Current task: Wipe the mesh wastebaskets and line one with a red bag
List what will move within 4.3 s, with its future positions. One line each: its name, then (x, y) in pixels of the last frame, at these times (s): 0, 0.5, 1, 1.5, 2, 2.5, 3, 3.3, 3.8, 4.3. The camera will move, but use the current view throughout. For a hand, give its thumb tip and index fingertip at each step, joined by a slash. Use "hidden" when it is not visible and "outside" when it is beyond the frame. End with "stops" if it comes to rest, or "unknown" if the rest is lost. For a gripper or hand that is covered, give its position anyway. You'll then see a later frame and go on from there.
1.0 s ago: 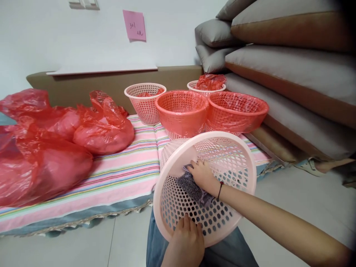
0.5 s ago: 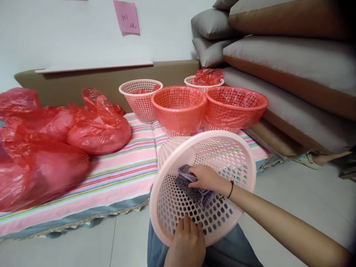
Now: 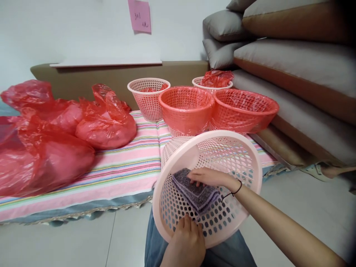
pale pink mesh wastebasket: (203, 185) (203, 184) (203, 181) (202, 180) (204, 180) (205, 177) (207, 177) (208, 177) (203, 174) (207, 177)
gray cleaning cloth with purple trim: (195, 191) (192, 190) (198, 183) (194, 184) (195, 185) (202, 183) (202, 184) (200, 186) (193, 180) (193, 180)
left hand: (200, 234)/(199, 224) (197, 231)/(197, 223) (199, 231)/(200, 222) (199, 230)/(199, 222) (201, 228)/(201, 221) (201, 228)/(202, 221) (201, 228)/(202, 226) stops
right hand: (190, 173)/(191, 180) (193, 191)/(194, 185) (201, 174)/(203, 176) (205, 204)/(199, 191) (191, 179)/(191, 183) (185, 176)/(181, 174) (188, 171)/(182, 172) (186, 172)/(181, 168) (204, 193)/(194, 190) (203, 192)/(197, 195)

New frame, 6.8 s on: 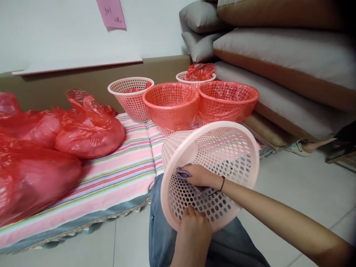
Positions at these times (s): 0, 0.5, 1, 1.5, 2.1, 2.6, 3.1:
pale pink mesh wastebasket: hidden (191, 167) (179, 168) (187, 157) (208, 179) (214, 172) hidden
gray cleaning cloth with purple trim: hidden (202, 179) (234, 141) (239, 162) (226, 194) (202, 190) (208, 197)

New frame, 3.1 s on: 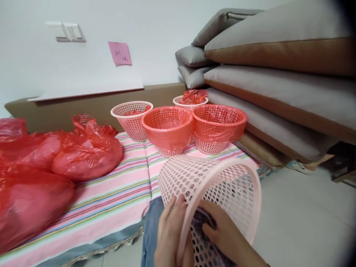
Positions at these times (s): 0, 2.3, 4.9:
pale pink mesh wastebasket: hidden (203, 205) (138, 167)
gray cleaning cloth with purple trim: (205, 226) hidden (217, 188)

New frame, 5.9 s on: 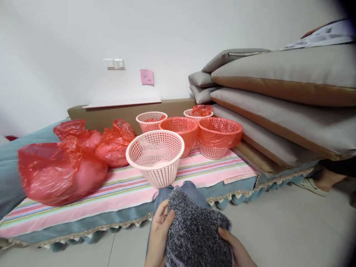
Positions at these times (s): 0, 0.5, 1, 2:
pale pink mesh wastebasket: (157, 158) (156, 157) (179, 184) (185, 185)
gray cleaning cloth with purple trim: (196, 230) (192, 205) (190, 188) (184, 197)
left hand: (173, 209)/(172, 199) (141, 157)/(125, 155) (153, 192)/(142, 188) (163, 199)/(155, 197)

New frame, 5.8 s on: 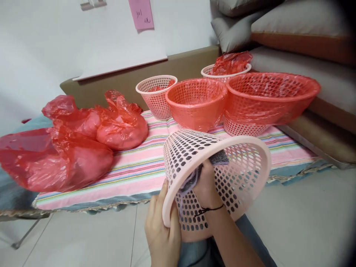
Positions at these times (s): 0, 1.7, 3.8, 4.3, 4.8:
pale pink mesh wastebasket: (211, 180) (206, 179) (202, 177) stops
gray cleaning cloth with purple trim: (200, 169) (214, 209) (250, 230) (223, 247) (223, 235)
left hand: (171, 202)/(169, 185) (190, 202)/(198, 182) outside/(198, 261) unknown
right hand: (196, 150)/(187, 149) (229, 200)/(209, 192) unknown

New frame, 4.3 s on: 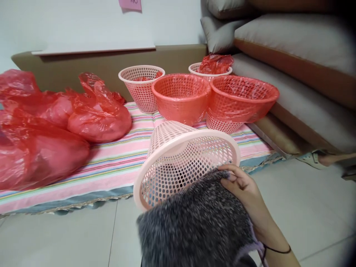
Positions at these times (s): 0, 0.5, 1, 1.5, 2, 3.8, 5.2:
gray cleaning cloth with purple trim: (197, 224) (198, 215) (198, 202) (213, 212) (223, 225) (209, 223) (206, 195)
right hand: (220, 177)/(218, 170) (221, 200)/(217, 170) (264, 208)/(210, 184) (228, 209)/(218, 183) (245, 216)/(230, 217) (227, 196)/(227, 169) (220, 200)/(214, 198)

